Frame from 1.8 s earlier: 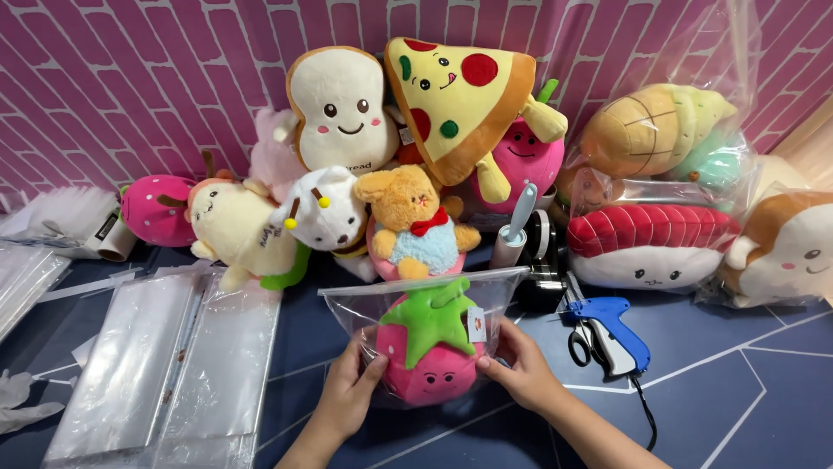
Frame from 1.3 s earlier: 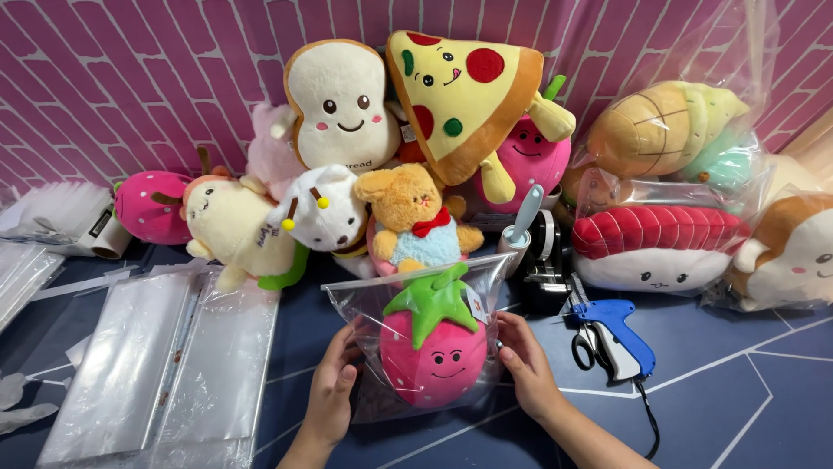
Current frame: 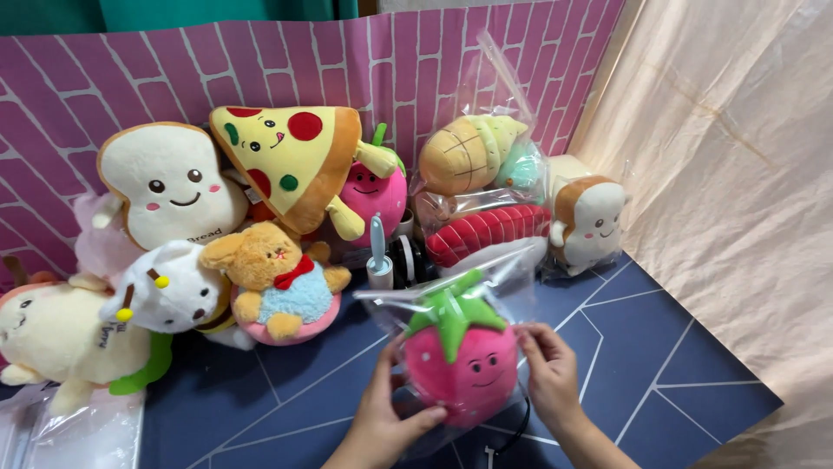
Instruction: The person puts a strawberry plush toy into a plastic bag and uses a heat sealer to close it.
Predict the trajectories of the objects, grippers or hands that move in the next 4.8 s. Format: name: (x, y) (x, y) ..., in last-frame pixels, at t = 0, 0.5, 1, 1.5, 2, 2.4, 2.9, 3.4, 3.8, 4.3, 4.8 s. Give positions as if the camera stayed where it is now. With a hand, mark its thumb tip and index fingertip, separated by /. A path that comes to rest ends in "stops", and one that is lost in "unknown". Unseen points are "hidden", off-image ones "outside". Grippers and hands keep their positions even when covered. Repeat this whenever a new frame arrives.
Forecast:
pink strawberry plush in a clear plastic bag: (459, 360) (566, 271) (570, 271) (571, 262) (568, 270) (568, 270) (568, 270) (568, 270) (564, 270) (571, 269) (568, 274)
left hand: (448, 412)/(410, 335) (450, 418)/(438, 374) (368, 429)/(364, 403) (266, 408)/(271, 403) (258, 409)/(262, 405) (255, 411)/(260, 407) (253, 413)/(258, 408) (256, 413)/(260, 408) (258, 412)/(260, 407) (260, 412)/(264, 407) (283, 421)/(288, 419)
right hand: (522, 334)/(513, 333) (622, 261)/(610, 268) (648, 281)/(650, 268) (549, 301)/(589, 263) (676, 255)/(662, 243) (663, 234)/(634, 233) (655, 240)/(629, 238) (627, 273)/(650, 246) (550, 322)/(607, 266) (545, 311)/(622, 270) (692, 264)/(665, 255)

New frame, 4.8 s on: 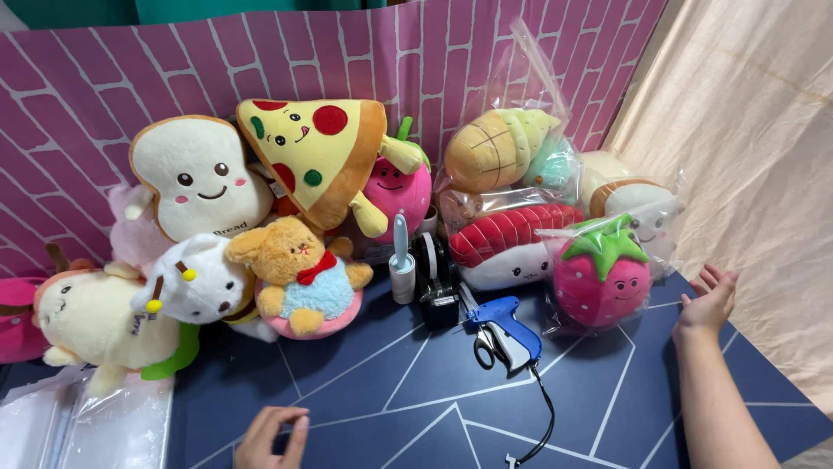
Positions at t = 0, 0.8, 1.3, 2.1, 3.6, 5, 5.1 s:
left hand: (302, 416)/(307, 414) (612, 412)/(620, 361) (607, 376)/(608, 316) (576, 412)/(579, 354) (305, 419)/(306, 406) (235, 401)/(232, 389) (235, 400)/(232, 390)
right hand: (739, 275)/(707, 264) (662, 258)/(668, 241) (642, 257)/(649, 239) (675, 283)/(683, 272) (435, 438)/(437, 443) (434, 404)/(443, 416) (437, 401)/(445, 412)

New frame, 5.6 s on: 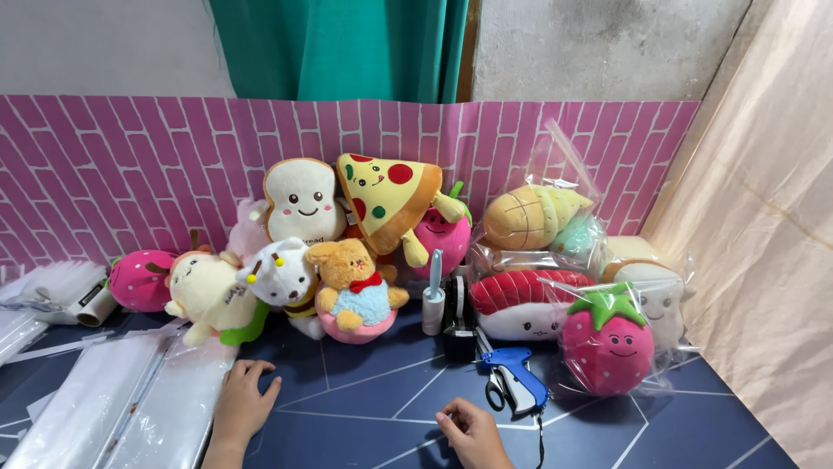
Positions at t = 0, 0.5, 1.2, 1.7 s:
left hand: (278, 379)/(273, 369) (281, 376)/(273, 367) (279, 375)/(274, 370) (231, 345)/(224, 338)

